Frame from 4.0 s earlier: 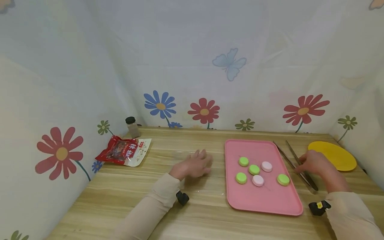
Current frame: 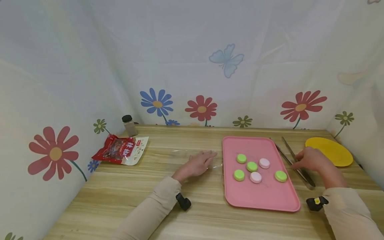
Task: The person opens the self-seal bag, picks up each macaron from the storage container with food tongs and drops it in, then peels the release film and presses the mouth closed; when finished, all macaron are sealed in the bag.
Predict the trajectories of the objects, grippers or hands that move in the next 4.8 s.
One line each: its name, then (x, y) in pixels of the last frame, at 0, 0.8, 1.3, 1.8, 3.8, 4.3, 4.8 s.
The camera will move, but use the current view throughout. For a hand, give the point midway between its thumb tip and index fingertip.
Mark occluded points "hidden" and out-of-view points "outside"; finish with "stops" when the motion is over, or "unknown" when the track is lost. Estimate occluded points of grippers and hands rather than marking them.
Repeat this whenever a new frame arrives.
clear self-seal plastic bag: (197, 171) (197, 169) (196, 166) stops
metal food tongs: (293, 162) (293, 162) (293, 162) (293, 162) hidden (302, 164) (301, 165)

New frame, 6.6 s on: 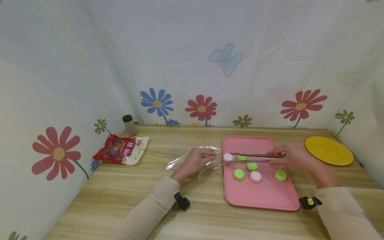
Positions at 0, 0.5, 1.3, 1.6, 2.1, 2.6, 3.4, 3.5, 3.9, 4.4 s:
metal food tongs: (264, 158) (250, 160) (244, 164) (238, 161) (235, 163) (229, 161) (229, 160) (227, 161) (233, 158) (239, 156)
pink macaron: (228, 157) (217, 158) (212, 163) hidden hidden hidden hidden hidden hidden hidden
right hand: (261, 159) (249, 161) (243, 165) (239, 163) (235, 165) (229, 163) (228, 162) (227, 162) (233, 160) (239, 161)

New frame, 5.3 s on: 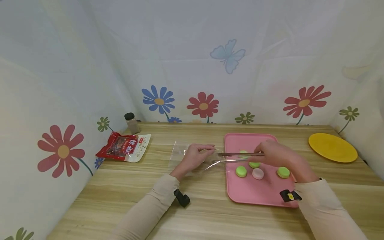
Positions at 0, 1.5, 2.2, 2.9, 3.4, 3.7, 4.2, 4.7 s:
clear self-seal plastic bag: (198, 159) (201, 157) (203, 156) (203, 155) (205, 155) (205, 155) (205, 155) (207, 154)
metal food tongs: (247, 157) (235, 155) (231, 154) (228, 158) (228, 159) (227, 159) (243, 156) (280, 153)
pink macaron: hidden (203, 157) hidden hidden hidden hidden (195, 163) (196, 163)
left hand: (211, 149) (205, 142) stops
right hand: (245, 160) (238, 161) (234, 162) (230, 165) (230, 165) (229, 165) (245, 162) (282, 159)

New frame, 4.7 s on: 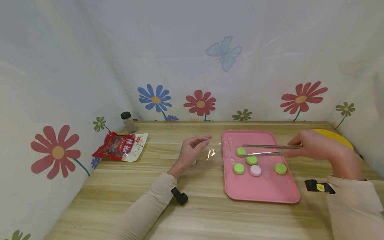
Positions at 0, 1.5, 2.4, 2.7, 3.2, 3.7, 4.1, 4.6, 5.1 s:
metal food tongs: (277, 150) (257, 150) (224, 149) (222, 148) (221, 148) (221, 149) (227, 147) (253, 150) (285, 155)
green macaron: (241, 152) (222, 151) hidden hidden hidden hidden hidden hidden hidden
right hand: (279, 156) (258, 154) (225, 154) (224, 153) (222, 153) (221, 153) (227, 153) (255, 155) (291, 159)

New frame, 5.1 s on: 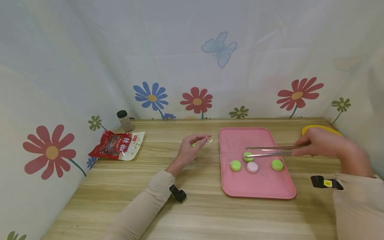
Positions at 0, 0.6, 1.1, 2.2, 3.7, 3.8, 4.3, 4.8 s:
metal food tongs: (281, 151) (284, 150) (288, 150) (310, 162) (246, 151) (239, 152) (229, 156) (223, 158)
green macaron: (277, 165) (277, 165) (277, 165) (277, 165) (214, 155) (207, 156) (198, 163) (191, 165)
right hand: (287, 155) (291, 154) (295, 154) (320, 163) (250, 154) (243, 156) (233, 160) (224, 161)

